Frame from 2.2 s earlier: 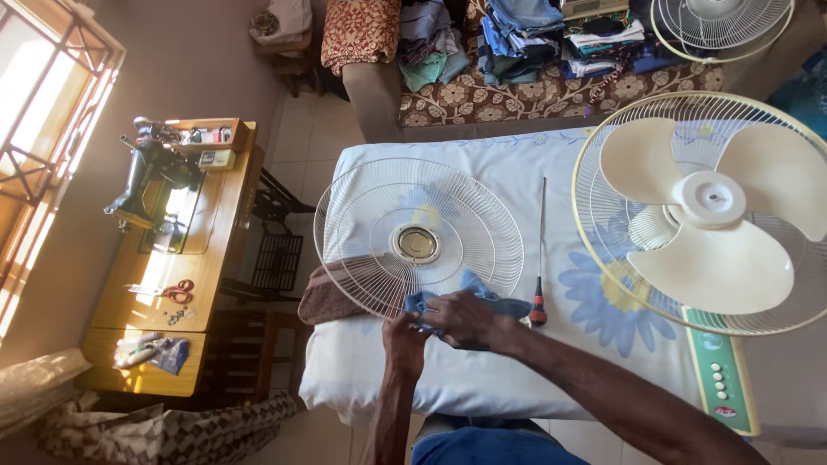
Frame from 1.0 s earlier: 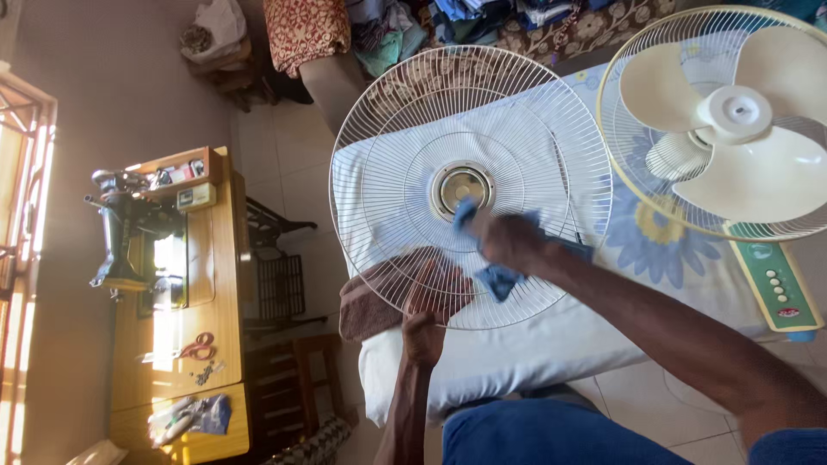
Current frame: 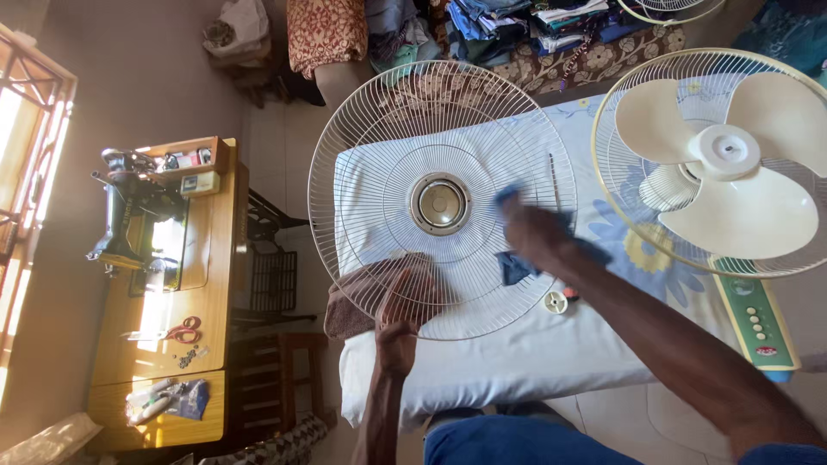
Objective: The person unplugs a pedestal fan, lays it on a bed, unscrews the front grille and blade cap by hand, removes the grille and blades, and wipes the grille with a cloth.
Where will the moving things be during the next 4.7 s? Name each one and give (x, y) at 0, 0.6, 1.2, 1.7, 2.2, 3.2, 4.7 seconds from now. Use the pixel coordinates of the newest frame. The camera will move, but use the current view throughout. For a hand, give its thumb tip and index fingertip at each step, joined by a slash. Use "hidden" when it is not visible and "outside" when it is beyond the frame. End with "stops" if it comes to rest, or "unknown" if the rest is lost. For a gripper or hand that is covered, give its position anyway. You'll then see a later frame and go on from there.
round white wire fan grille: (439, 203) (435, 221) (445, 238) (446, 228) (437, 219) (424, 228) (450, 207)
blue cleaning cloth: (536, 239) (509, 281) (523, 227) (478, 307) (519, 266) (503, 279) (534, 239)
left hand: (410, 326)/(406, 271) (407, 288)/(385, 263) (425, 342)/(410, 297) (428, 342)/(410, 291) (409, 330)/(392, 280) (429, 292)/(416, 277) (433, 324)/(421, 274)
right hand: (510, 240)/(508, 226) (487, 318)/(482, 311) (499, 242)/(501, 245) (483, 313)/(467, 309) (526, 281)/(516, 277) (458, 312)/(463, 308) (509, 253)/(503, 249)

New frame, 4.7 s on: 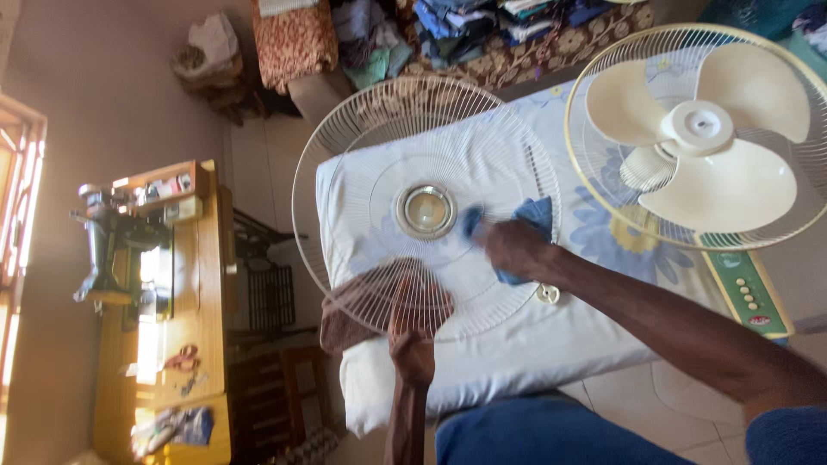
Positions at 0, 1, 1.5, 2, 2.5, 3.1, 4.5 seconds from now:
round white wire fan grille: (426, 211) (455, 204) (445, 201) (444, 236) (414, 226) (432, 199) (427, 184)
blue cleaning cloth: (517, 232) (565, 222) (549, 307) (511, 310) (465, 286) (486, 210) (525, 212)
left hand: (420, 331)/(405, 281) (434, 329)/(423, 270) (427, 327)/(413, 271) (389, 295)/(401, 279) (421, 286)/(423, 279) (417, 331)/(411, 276) (404, 318)/(396, 265)
right hand: (494, 249)/(487, 245) (543, 224)/(537, 204) (539, 296)/(525, 294) (512, 339)/(502, 318) (438, 317)/(439, 301) (474, 238)/(467, 235) (509, 187)/(504, 166)

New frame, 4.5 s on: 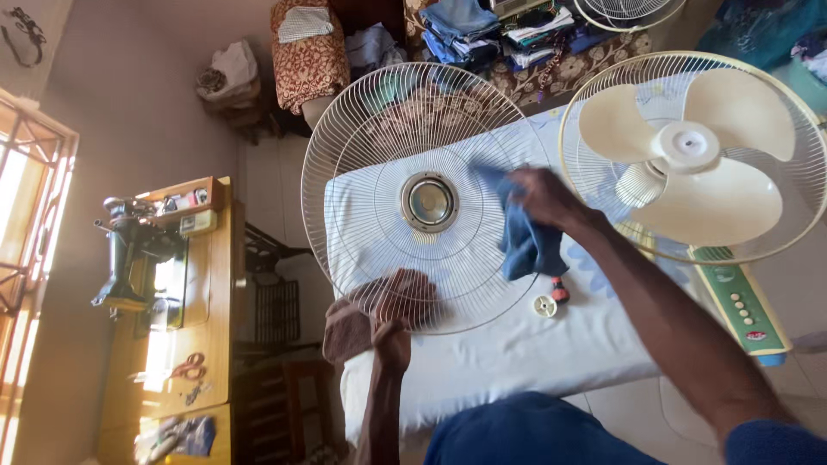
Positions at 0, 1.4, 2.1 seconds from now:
round white wire fan grille: (429, 200) (426, 217) (418, 253)
blue cleaning cloth: (523, 229) (498, 323) (470, 314)
left hand: (406, 327)/(399, 277) (412, 327)/(407, 283) (400, 313)/(383, 300)
right hand: (507, 205)/(502, 185) (491, 327)/(471, 317) (463, 343)/(464, 330)

